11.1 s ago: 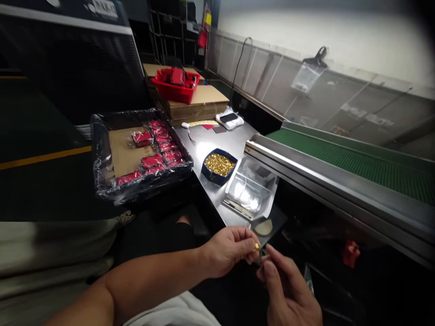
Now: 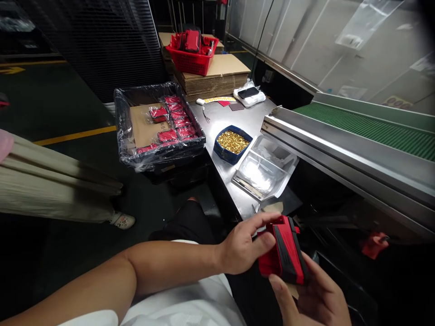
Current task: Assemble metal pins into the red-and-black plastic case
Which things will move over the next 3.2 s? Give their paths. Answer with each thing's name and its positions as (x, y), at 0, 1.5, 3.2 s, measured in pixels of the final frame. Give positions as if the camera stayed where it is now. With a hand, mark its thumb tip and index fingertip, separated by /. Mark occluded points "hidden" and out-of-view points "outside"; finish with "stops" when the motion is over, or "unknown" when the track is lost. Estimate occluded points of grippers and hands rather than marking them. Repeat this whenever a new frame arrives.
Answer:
red-and-black plastic case: (282, 251) (270, 255) (281, 265)
left hand: (277, 240)/(278, 212) (269, 297)/(280, 226) (260, 303)/(269, 209)
right hand: (274, 268)/(304, 255) (266, 273)/(286, 266) (287, 292)/(307, 256)

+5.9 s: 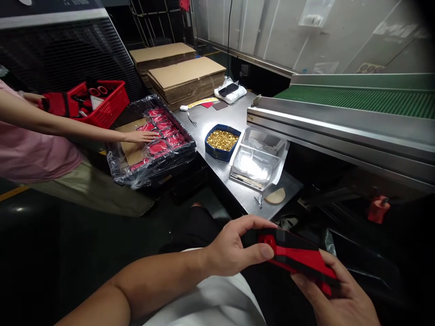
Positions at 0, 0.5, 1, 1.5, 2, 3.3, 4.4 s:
red-and-black plastic case: (296, 258) (296, 260) (289, 258) (285, 259) (288, 250) (286, 254) (289, 249)
left hand: (278, 257)/(276, 229) (289, 259)/(267, 244) (271, 237)/(265, 245) (278, 264)/(267, 250) (281, 287)/(271, 231) (271, 242)/(276, 242) (284, 275)/(276, 229)
right hand: (293, 267)/(300, 253) (292, 270)/(299, 250) (288, 269)/(294, 246) (291, 271)/(292, 240) (319, 265)/(300, 243) (288, 266)/(302, 233) (329, 264)/(310, 240)

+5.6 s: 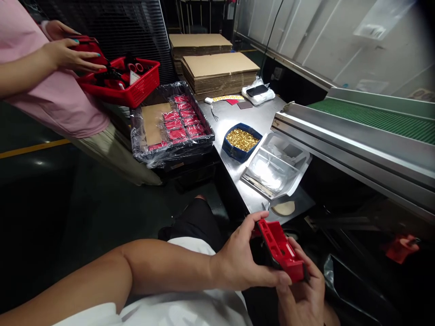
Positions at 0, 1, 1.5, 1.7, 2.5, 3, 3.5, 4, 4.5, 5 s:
red-and-black plastic case: (280, 250) (282, 256) (278, 245) (282, 258) (288, 263) (282, 254) (283, 244) (276, 245) (273, 266) (269, 269)
left hand: (294, 291)/(267, 214) (268, 228)/(277, 225) (283, 264)/(263, 213) (269, 234)/(265, 221) (284, 290)/(289, 238) (272, 277)/(274, 224) (273, 270)/(266, 223) (269, 292)/(274, 229) outside/(291, 237) outside/(288, 242)
right hand: (281, 273)/(298, 252) (268, 271)/(285, 254) (273, 269)/(307, 255) (270, 266)/(299, 253) (286, 274)/(315, 259) (276, 266)/(295, 245) (306, 268)/(301, 237) (280, 269)/(299, 240) (285, 302)/(294, 252) (293, 279)/(289, 256)

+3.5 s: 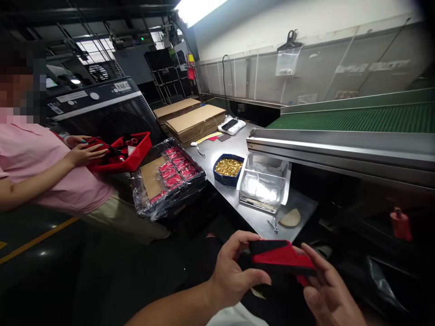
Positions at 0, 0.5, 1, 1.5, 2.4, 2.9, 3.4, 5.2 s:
red-and-black plastic case: (282, 258) (282, 263) (276, 284) (274, 290) (270, 290) (262, 281) (254, 278) (231, 247)
beige half-round scraper: (290, 218) (290, 218) (290, 218) (290, 218) (290, 218) (290, 218) (290, 218) (297, 252)
left hand: (274, 289)/(260, 241) (279, 317)/(265, 245) outside/(279, 247) outside/(279, 254) outside/(265, 249) (242, 240)/(256, 245) (234, 230)/(248, 246) (211, 227)/(235, 220)
right hand: (307, 276)/(302, 246) (290, 288)/(302, 249) (297, 322)/(295, 263) (299, 294)/(291, 269) outside/(294, 260) unknown

